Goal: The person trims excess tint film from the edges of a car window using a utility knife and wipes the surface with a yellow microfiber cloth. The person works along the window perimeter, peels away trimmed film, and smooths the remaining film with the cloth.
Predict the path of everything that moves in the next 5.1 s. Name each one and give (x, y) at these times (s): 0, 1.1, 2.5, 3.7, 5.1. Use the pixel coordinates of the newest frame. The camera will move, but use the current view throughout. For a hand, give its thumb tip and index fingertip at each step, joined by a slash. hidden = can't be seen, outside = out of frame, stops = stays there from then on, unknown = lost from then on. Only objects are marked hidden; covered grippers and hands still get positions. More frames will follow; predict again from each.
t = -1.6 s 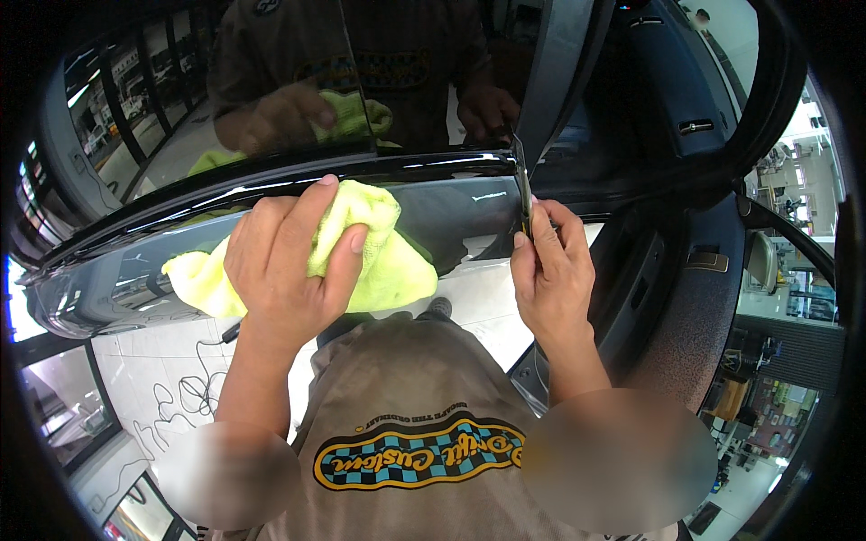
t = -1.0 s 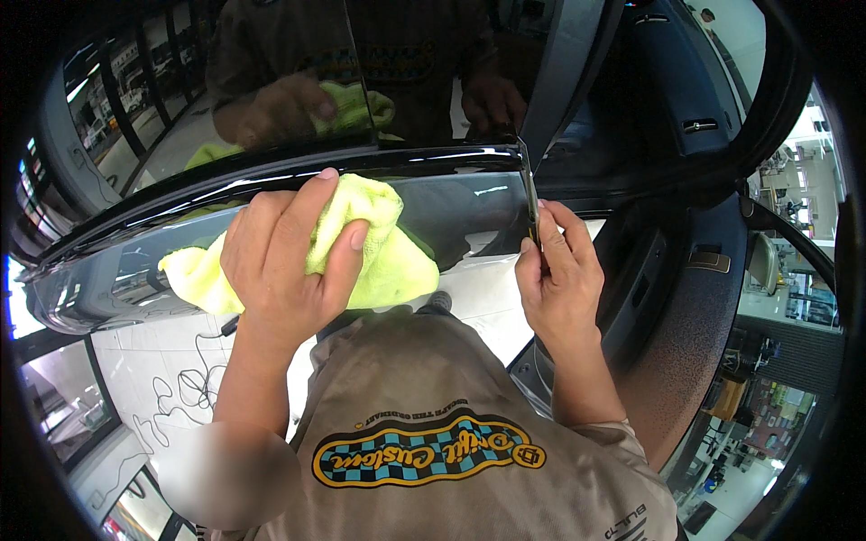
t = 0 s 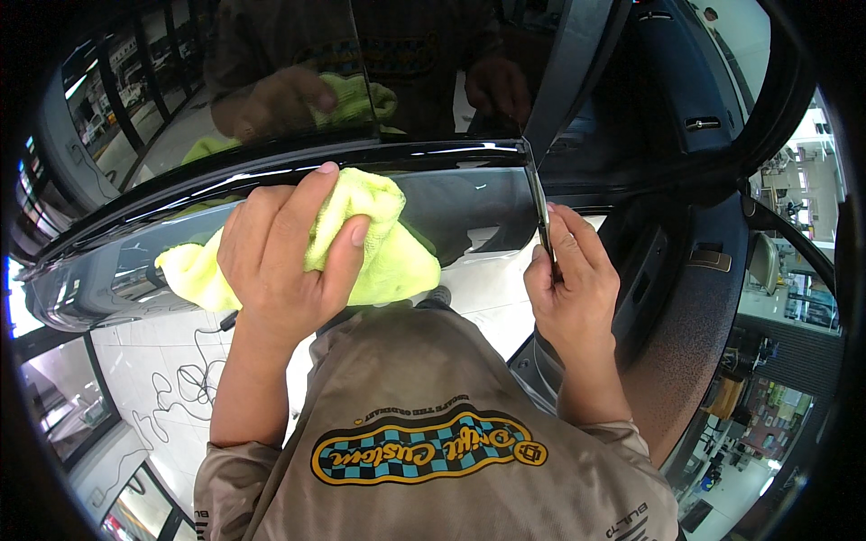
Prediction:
yellow microfiber cloth: (345, 243) (341, 244) (335, 258) (330, 257) (313, 251)
metal utility knife: (544, 219) (558, 218) outside outside (643, 0)
left hand: (353, 218)/(332, 170) (359, 221)/(337, 173) (375, 225)/(351, 182) (379, 228)/(360, 185) (440, 216)/(413, 167)
right hand: (540, 251)/(545, 210) (567, 260)/(562, 220) outside outside (628, 17)/outside

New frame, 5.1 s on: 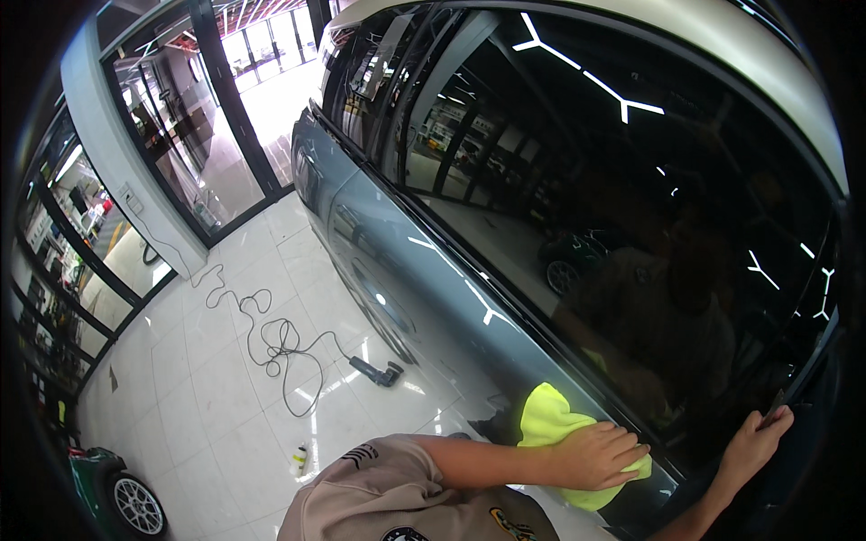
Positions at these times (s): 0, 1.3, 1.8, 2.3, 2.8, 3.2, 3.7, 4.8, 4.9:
yellow microfiber cloth: (568, 440) (583, 453) (583, 453) (583, 454) (674, 449) (684, 450) (684, 448) (654, 457) (644, 457)
metal utility knife: (775, 408) (749, 435) (750, 413) (764, 442) (744, 417) (741, 414) (739, 416) (755, 408) (773, 461)
left hand: (633, 471)/(646, 445) (606, 467)/(623, 444) (607, 468)/(623, 446) (606, 473)/(624, 449) (703, 454)/(739, 402) (711, 446)/(745, 401) (710, 446)/(745, 402) (672, 458)/(702, 414) (664, 462)/(696, 421)
right hand: (763, 418)/(779, 407) (743, 419)/(749, 417) (744, 412)/(749, 418) (753, 445)/(753, 437) (742, 420)/(748, 407) (740, 420)/(748, 406) (735, 420)/(746, 406) (748, 417)/(748, 421) (766, 444)/(762, 448)

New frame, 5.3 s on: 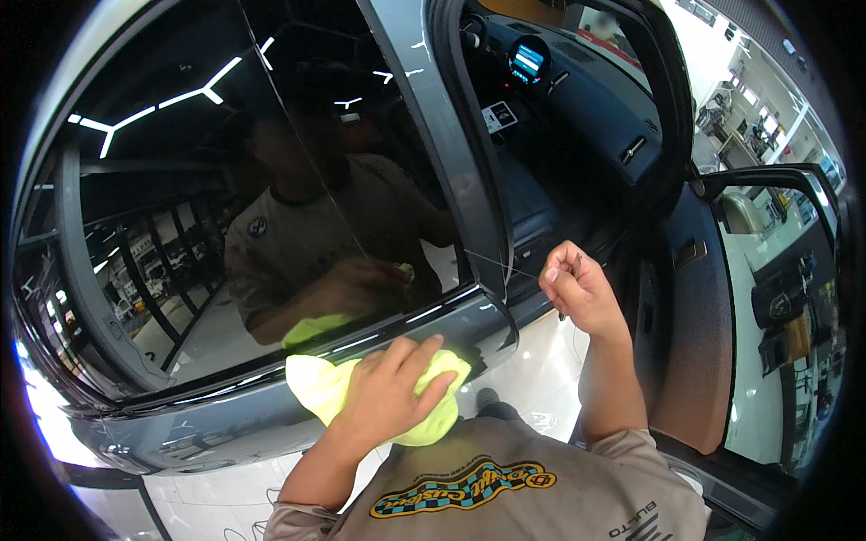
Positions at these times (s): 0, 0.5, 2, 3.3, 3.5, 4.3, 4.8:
yellow microfiber cloth: (386, 394) (380, 351) (461, 332) (461, 372) (464, 371) (456, 374) (477, 393)
metal utility knife: (570, 284) hidden (550, 352) (484, 270) (484, 267) (502, 263) (431, 385)
left hand: (448, 376)/(436, 339) (332, 320)/(300, 294) (518, 357)/(525, 334) (498, 321)/(466, 294) (498, 317)/(466, 292) (501, 322)/(477, 301) (455, 385)/(453, 374)
right hand: (545, 267)/(550, 273) (569, 314)/(571, 316) (557, 361)/(549, 347) (508, 272)/(486, 262) (509, 264)/(487, 258) (510, 272)/(495, 259) (475, 320)/(477, 301)

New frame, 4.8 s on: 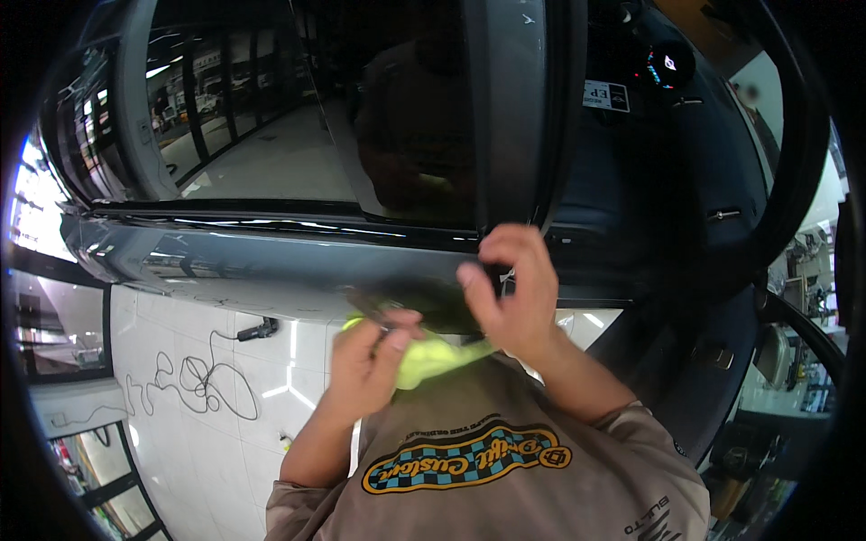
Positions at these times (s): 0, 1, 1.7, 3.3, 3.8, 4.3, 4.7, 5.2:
yellow microfiber cloth: (419, 354) (368, 333) (364, 333) (368, 333) (369, 331) (366, 331) (363, 331) (380, 336)
metal utility knife: (377, 316) (323, 286) (327, 287) (318, 294) (307, 292) (319, 292) (318, 292) (453, 301)
left hand: (401, 332)/(407, 318) (345, 303)/(359, 288) (349, 306)/(361, 289) (347, 309)/(356, 286) (339, 311)/(350, 284) (345, 309)/(357, 285) (348, 309)/(356, 285) (451, 349)/(459, 326)
right hand: (465, 274)/(478, 255) (490, 241)/(493, 234) (491, 238)/(498, 236) (485, 242)/(486, 236) (479, 243)/(485, 234) (500, 234)/(506, 233) (487, 241)/(490, 232) (446, 318)/(429, 296)

